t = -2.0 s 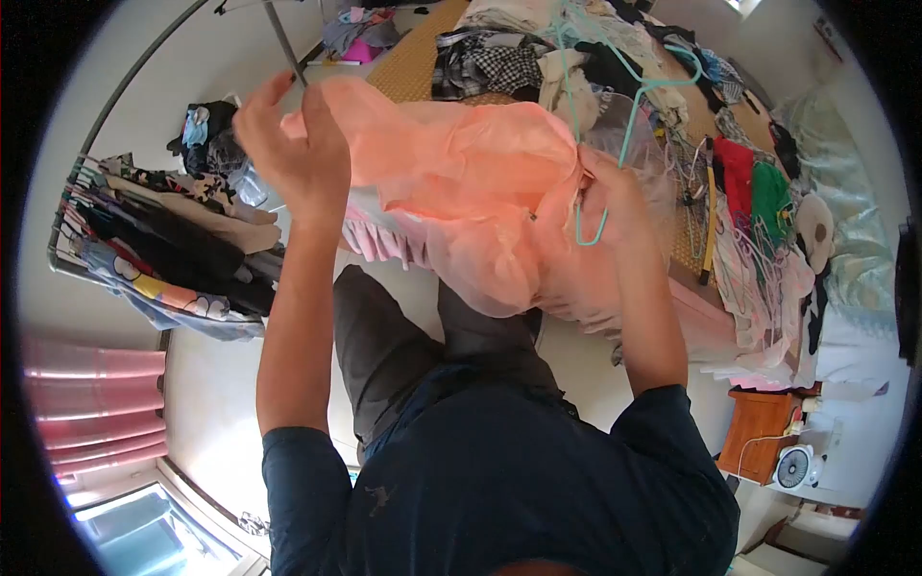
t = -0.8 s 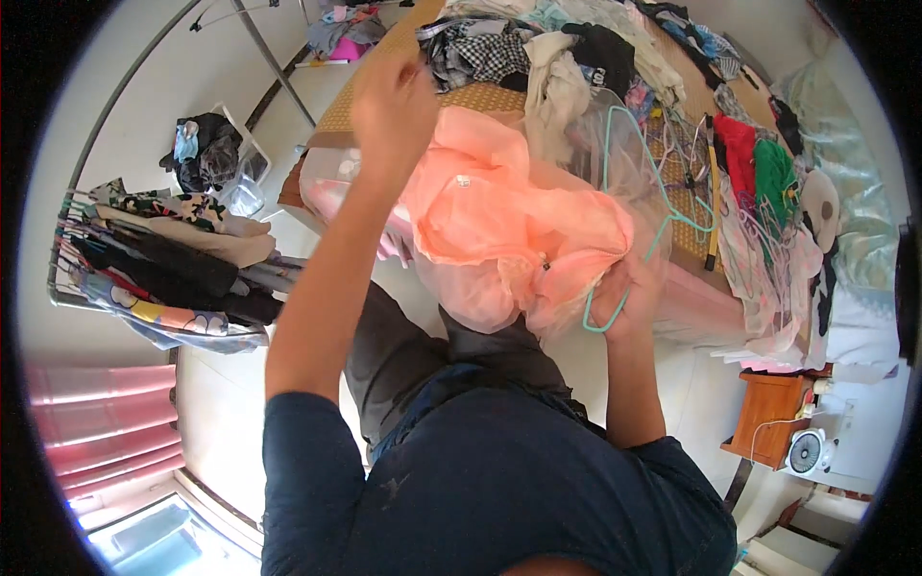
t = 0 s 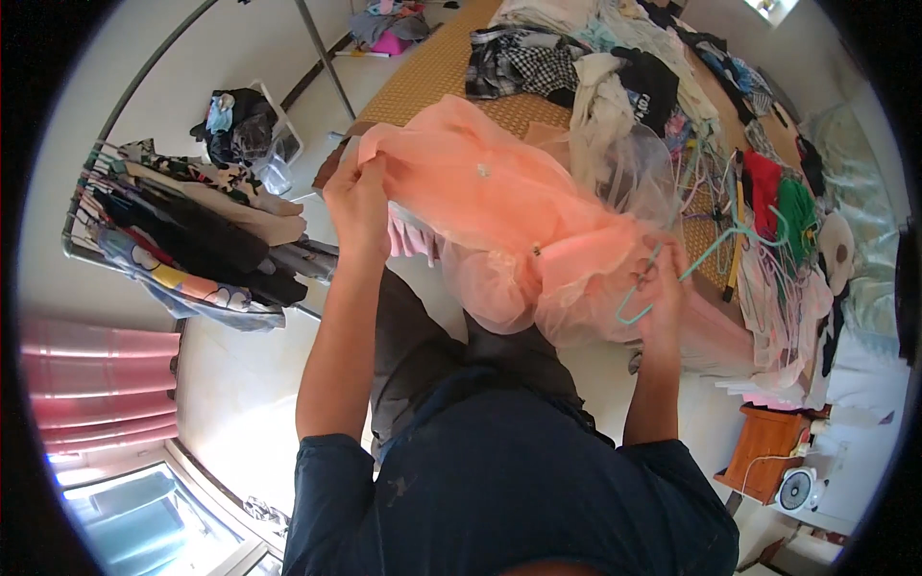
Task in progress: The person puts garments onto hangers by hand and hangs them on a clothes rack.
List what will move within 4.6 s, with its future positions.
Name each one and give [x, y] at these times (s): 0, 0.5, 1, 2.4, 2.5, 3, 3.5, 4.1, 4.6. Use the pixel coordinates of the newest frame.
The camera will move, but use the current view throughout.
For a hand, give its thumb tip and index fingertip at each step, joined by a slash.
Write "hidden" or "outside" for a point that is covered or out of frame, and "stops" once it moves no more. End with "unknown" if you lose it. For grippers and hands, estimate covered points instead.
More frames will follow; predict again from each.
sheer peach blouse: [511, 216] [509, 228] [506, 227] [392, 221] [381, 203] [337, 193] [285, 142] [314, 116] [317, 100]
teal plastic hanger: [691, 259] [582, 296] [507, 262] [330, 110] [313, 115] [233, 112] [130, 60] [104, 67] [119, 46]
left hand: [376, 157]/[386, 156] [404, 162]/[402, 179] [427, 174]/[420, 196] [204, 133]/[217, 85] [190, 139]/[198, 93] [182, 164]/[191, 107] unknown
right hand: [663, 246]/[659, 232] [606, 379]/[589, 348] [547, 327]/[534, 303] [488, 132]/[488, 128] [509, 85]/[508, 77] [391, 321]/[379, 289] outside outside unknown

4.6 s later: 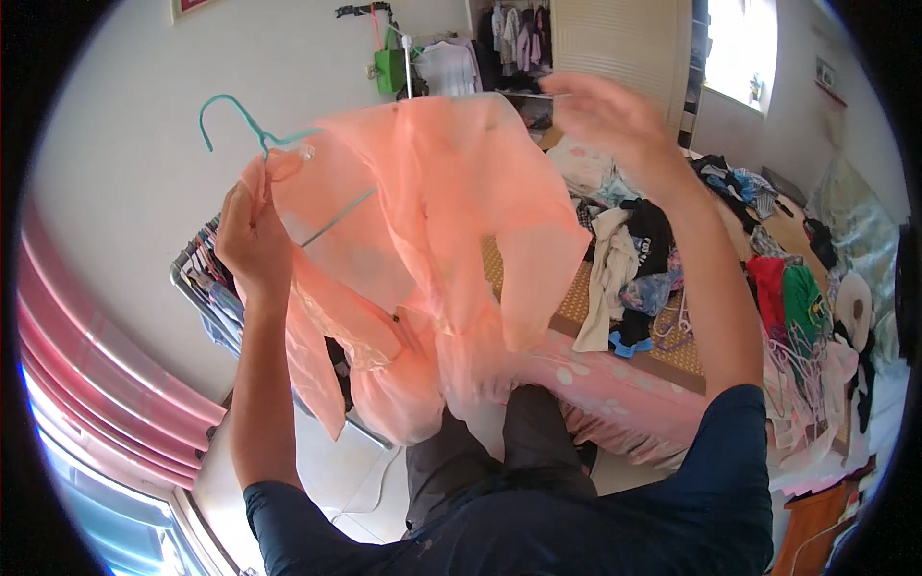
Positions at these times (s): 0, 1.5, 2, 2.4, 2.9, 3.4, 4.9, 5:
sheer peach blouse: [418, 252] [437, 269] [431, 246] [448, 247] [446, 221] [396, 211] [338, 265] [340, 267]
teal plastic hanger: [295, 166] [423, 144] [418, 109] [424, 118] [386, 112] hidden [267, 208] [267, 209]
left hand: [261, 182]/[264, 157] [290, 185]/[288, 169] [371, 245]/[356, 236] [399, 302]/[386, 299] [486, 294]/[473, 283] [447, 359]/[444, 356] [447, 422]/[445, 419] [447, 422]/[445, 420]
right hand: [570, 114]/[555, 93] [569, 174]/[558, 170] [583, 86]/[590, 100] [582, 80]/[590, 100] [545, 97]/[551, 115] [406, 13]/[435, 24] [320, 220]/[326, 220] [321, 223]/[327, 223]

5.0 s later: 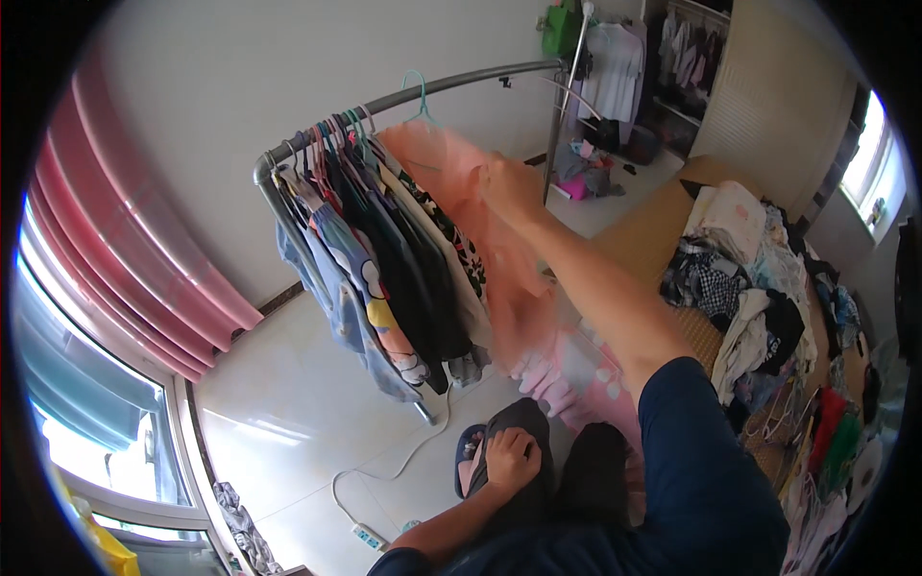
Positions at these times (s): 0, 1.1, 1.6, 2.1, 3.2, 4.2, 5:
sheer peach blouse: [483, 230] [476, 242] [431, 229] [477, 245] stops
cream long-sleeved top: [740, 338] [740, 338] [740, 338] [740, 338] [744, 347] [714, 352] [684, 400]
left hand: [533, 444]/[533, 442] [535, 369]/[542, 348] [475, 304]/[469, 304] [497, 398]/[496, 392] [539, 430]/[527, 416] [541, 461]/[542, 463] [546, 425]/[556, 436]
right hand: [485, 171]/[490, 174] [644, 387]/[652, 378] [643, 388]/[650, 385] [640, 387]/[648, 383] [642, 412]/[639, 406] [695, 345]/[706, 340] [593, 460]/[588, 455]

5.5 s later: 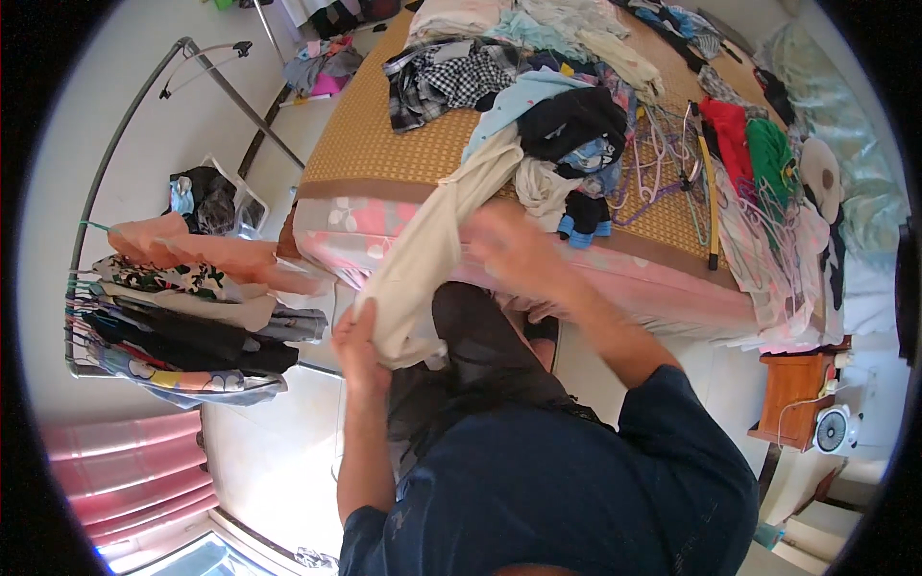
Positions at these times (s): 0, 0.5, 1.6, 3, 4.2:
cream long-sleeved top: [425, 259] [399, 282] [368, 195] [375, 338] [385, 355]
black printed T-shirt: [573, 127] [533, 97] [560, 83] stops
white garment: [542, 190] [550, 183] [473, 100] [488, 78] [488, 78]
left hand: [374, 305]/[382, 298] [294, 377]/[308, 359] [350, 343]/[347, 329] [331, 378]/[350, 342] [340, 339]/[334, 319]
right hand: [480, 250]/[476, 228] [556, 90]/[552, 77] [343, 270]/[327, 259] [431, 304]/[419, 263] [402, 330]/[381, 316]

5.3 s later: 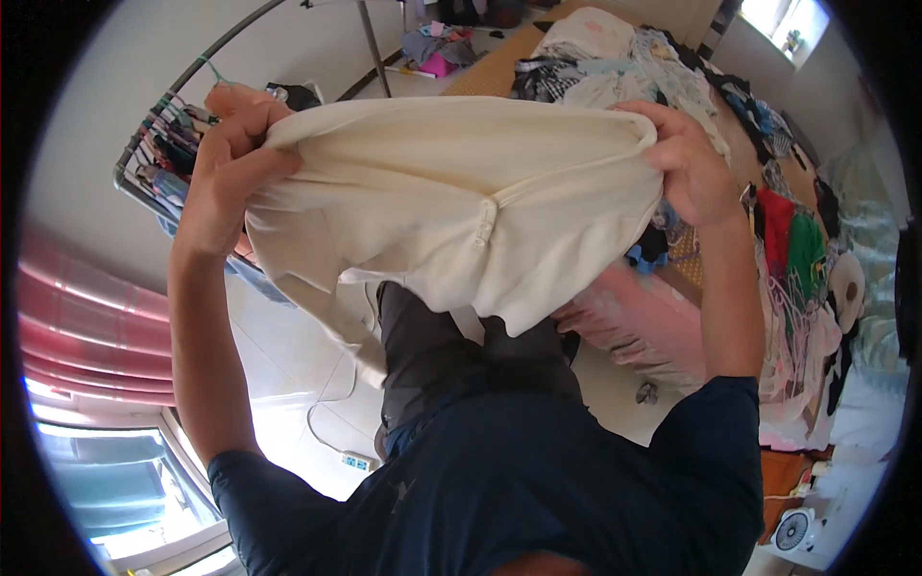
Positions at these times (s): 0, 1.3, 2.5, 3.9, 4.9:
cream long-sleeved top: [461, 202] [521, 275] [523, 277] [529, 281] [520, 281]
pink plastic hanger: [710, 216] [710, 216] [716, 214] [738, 219] [713, 219]
left hand: [294, 155]/[301, 143] [429, 254]/[428, 265] [433, 272]/[430, 277] [438, 279]/[437, 285] [438, 285]/[435, 293]
right hand: [646, 142]/[607, 117] [681, 261]/[684, 260] [701, 234]/[697, 238] [751, 248]/[750, 256] [726, 299]/[736, 279]

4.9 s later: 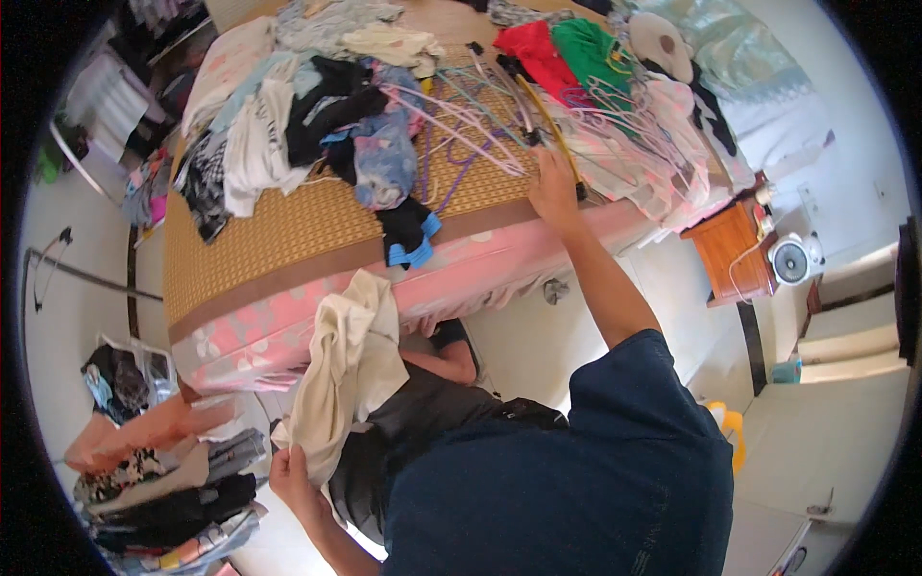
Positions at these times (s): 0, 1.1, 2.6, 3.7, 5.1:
cream long-sleeved top: [343, 367] [346, 366] [326, 388] [307, 426] [324, 425]
pale pink plastic hanger: [612, 112] [611, 100] [398, 449] [341, 385] [267, 366]
left hand: [295, 445]/[301, 451] [280, 428]/[284, 428] [283, 454]/[289, 448] [264, 470]/[267, 459] [262, 476]/[260, 472]
right hand: [541, 174]/[534, 148] [635, 115]/[634, 109] [442, 403]/[433, 391] [400, 307]/[373, 308] [328, 382]/[323, 357]

